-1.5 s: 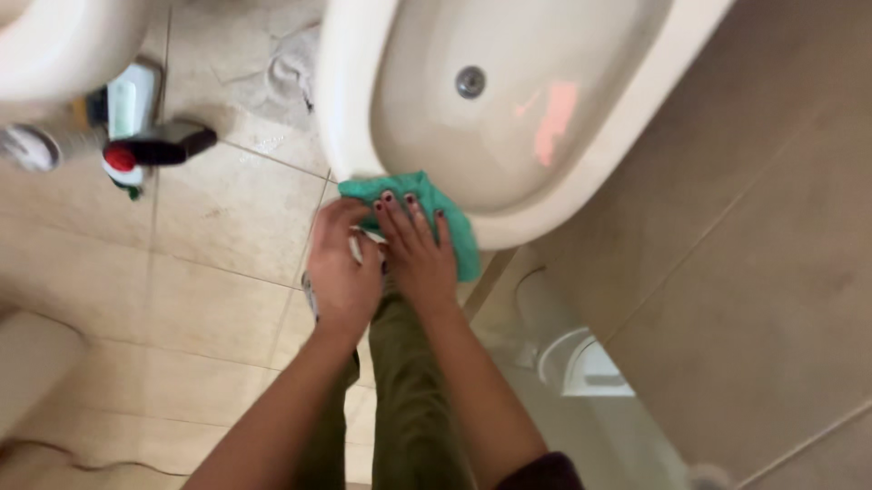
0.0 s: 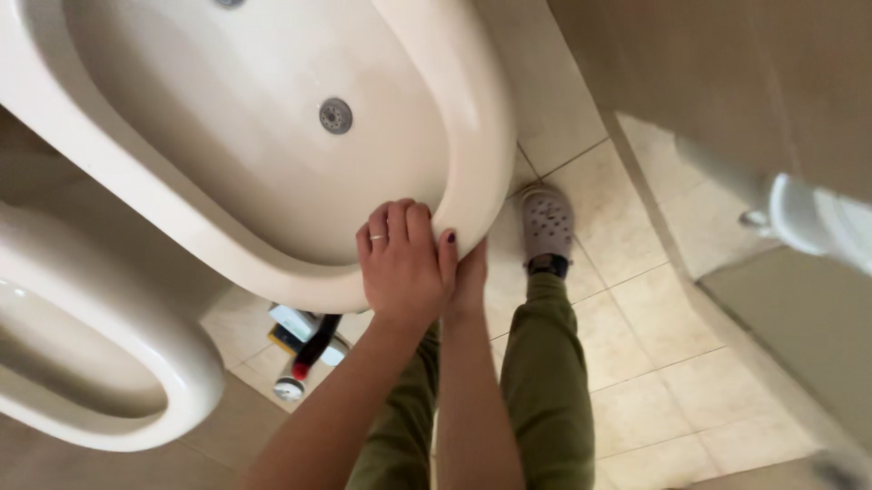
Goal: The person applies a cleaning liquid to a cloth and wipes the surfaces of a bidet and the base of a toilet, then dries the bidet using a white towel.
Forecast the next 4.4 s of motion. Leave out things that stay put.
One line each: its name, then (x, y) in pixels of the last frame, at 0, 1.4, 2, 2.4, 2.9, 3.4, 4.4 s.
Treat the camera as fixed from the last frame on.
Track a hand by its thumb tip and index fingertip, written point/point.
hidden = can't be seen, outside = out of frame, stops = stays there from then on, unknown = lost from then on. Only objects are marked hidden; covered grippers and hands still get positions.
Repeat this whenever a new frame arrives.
green cleaning cloth: hidden outside (506, 37) outside outside outside outside
left hand: (450, 233)/(425, 209) (307, 151)/(312, 137) outside (153, 49)/outside (53, 51)/outside (47, 47)/outside (38, 26)/outside
right hand: (482, 220)/(457, 197) outside outside/(465, 0) outside outside outside outside

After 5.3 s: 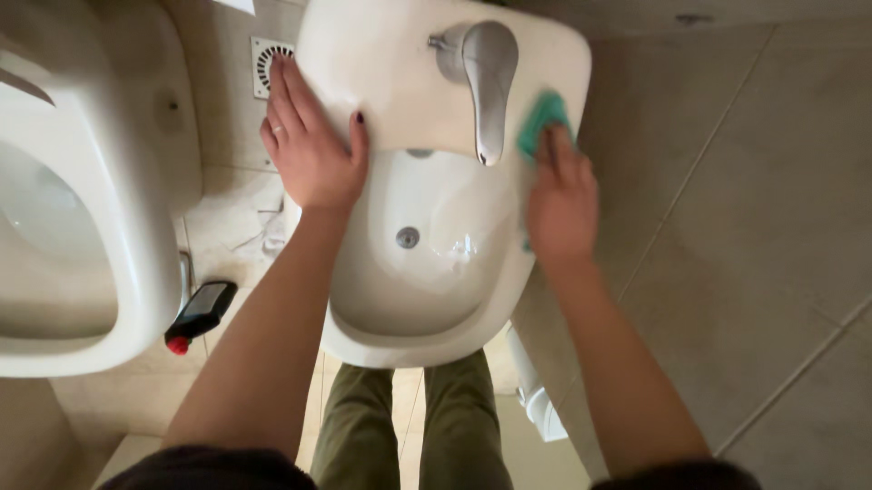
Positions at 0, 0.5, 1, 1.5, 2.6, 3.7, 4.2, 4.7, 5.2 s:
green cleaning cloth: (546, 129) (551, 155) (533, 166) (532, 160) (530, 160) (553, 139) (552, 127) (559, 140) (530, 167)
left hand: (359, 118)/(285, 65) (361, 119)/(288, 68) (356, 118)/(284, 72) (357, 119)/(281, 70) (358, 119)/(284, 75) (364, 119)/(289, 70) (367, 115)/(292, 63) (361, 111)/(289, 61) (328, 110)/(284, 76)
right hand: (550, 180)/(549, 135) (536, 124)/(579, 101) (517, 104)/(572, 91) (519, 106)/(575, 88) (519, 106)/(572, 92) (529, 146)/(566, 105) (508, 135)/(531, 84) (521, 172)/(550, 120) (491, 195)/(504, 150)

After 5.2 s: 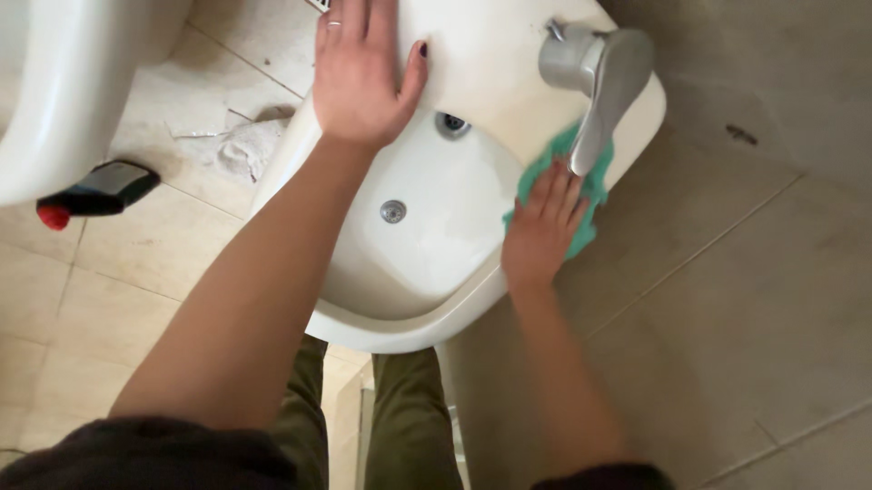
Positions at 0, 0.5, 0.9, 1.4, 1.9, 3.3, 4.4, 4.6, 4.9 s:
green cleaning cloth: (561, 188) (470, 107) (425, 118) (355, 77) (452, 65) (563, 60) (464, 97) (405, 88) (325, 26)
left hand: (417, 52)/outside (292, 158)/(267, 141) (271, 159)/(235, 137) (265, 158)/(233, 134) (274, 167)/(237, 146) (277, 161)/(234, 141) (275, 155)/(235, 138) (278, 158)/(240, 140) (257, 162)/(225, 134)
right hand: (511, 199)/(546, 163) (396, 89)/(421, 16) (368, 119)/(399, 44) (281, 58)/outside outside (615, 3)/(580, 17) (440, 131)/(463, 50) (375, 111)/(409, 49) (297, 83)/(294, 1)

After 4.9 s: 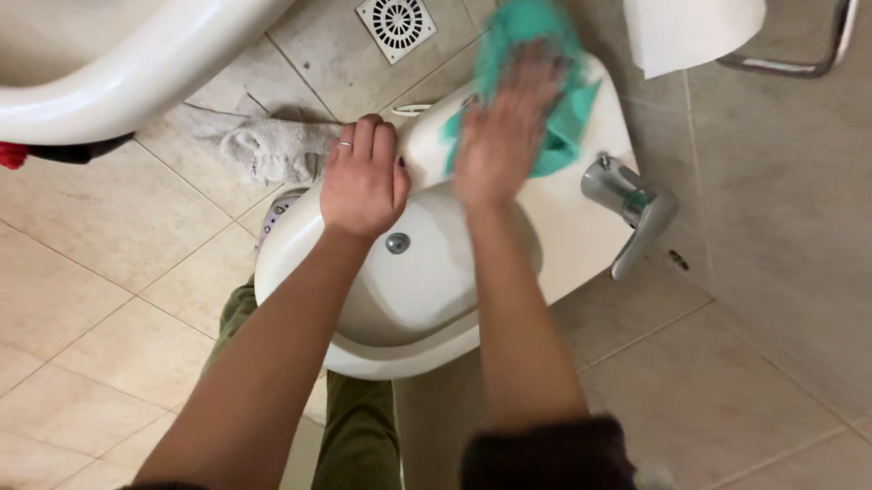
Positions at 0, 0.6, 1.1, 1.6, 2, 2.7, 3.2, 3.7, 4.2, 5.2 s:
green cleaning cloth: (529, 95) (449, 126) (394, 156) (405, 99) (485, 65) (305, 258) (448, 298) (557, 227) (503, 170) (200, 228)
left hand: (406, 164)/(390, 130) (344, 134)/(344, 116) (282, 179)/(292, 177) (276, 185)/(292, 178) (248, 182)/(271, 183) (248, 184)/(270, 192) (280, 191)/(283, 183) (280, 193)/(276, 181) (283, 190)/(273, 162) (176, 210)/(208, 209)
right hand: (471, 118)/(520, 68) (386, 152)/(390, 115) (351, 180)/(356, 140) (362, 132)/(382, 89) (452, 96)/(462, 60) (265, 246)/(325, 237) (418, 330)/(435, 302) (518, 223)/(573, 217) (432, 156)/(453, 105) (194, 271)/(181, 225)

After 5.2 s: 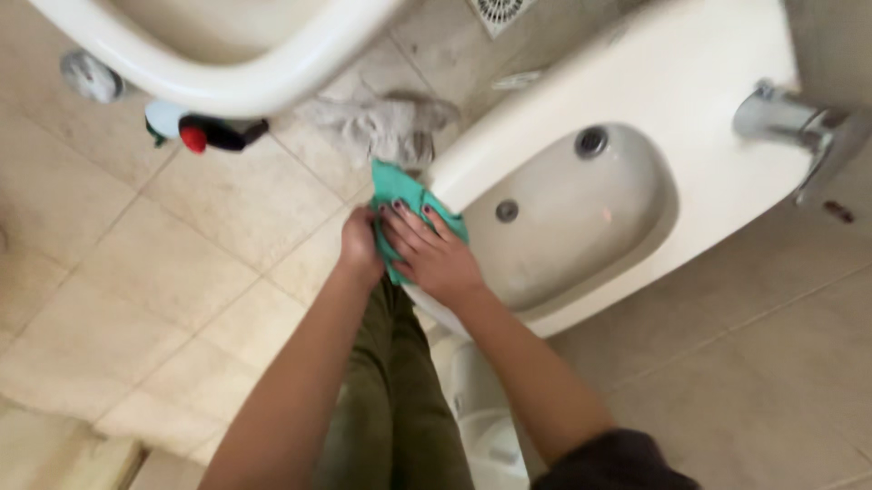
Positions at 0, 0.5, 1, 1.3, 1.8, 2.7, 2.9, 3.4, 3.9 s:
green cleaning cloth: (409, 211) (456, 189) (534, 302) (665, 266) (598, 292) (749, 164) (743, 169) (724, 164) (734, 181)
left hand: (373, 203)/(396, 201) (373, 221)/(385, 207) (439, 210)/(420, 170) (525, 166)/(522, 102) (562, 131)/(545, 84) (557, 133)/(578, 64) (559, 133)/(579, 61) (558, 132)/(576, 57) (557, 131)/(572, 56)
right hand: (402, 251)/(397, 207) (420, 222)/(430, 199) (504, 330)/(522, 298) (651, 279)/(696, 273) (605, 291)/(657, 296) (761, 169)/(833, 159) (718, 174)/(797, 154) (707, 151)/(781, 136) (686, 174)/(760, 155)

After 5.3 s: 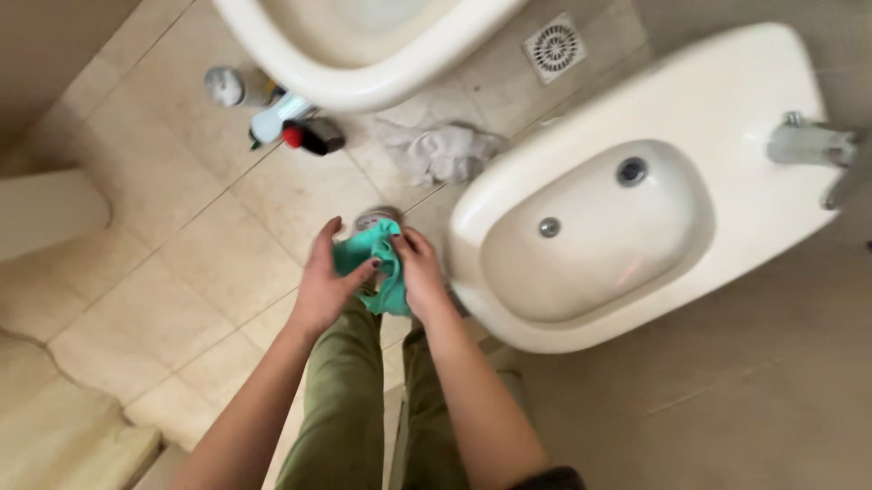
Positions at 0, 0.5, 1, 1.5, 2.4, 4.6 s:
green cleaning cloth: (377, 265) (357, 187) (360, 163) stops
white towel: (443, 150) (443, 150) (420, 147) (503, 343) (591, 299) (592, 305)
left hand: (369, 262)/(342, 220) (339, 211)/(339, 194) (329, 202)/(322, 170) (486, 249)/(501, 229) (546, 189)/(569, 154) (575, 104)/(573, 77)
right hand: (396, 235)/(388, 232) (424, 179)/(430, 151) (432, 179)/(450, 183) (556, 361)/(564, 354) (529, 309)/(556, 296) (586, 293)/(587, 304)

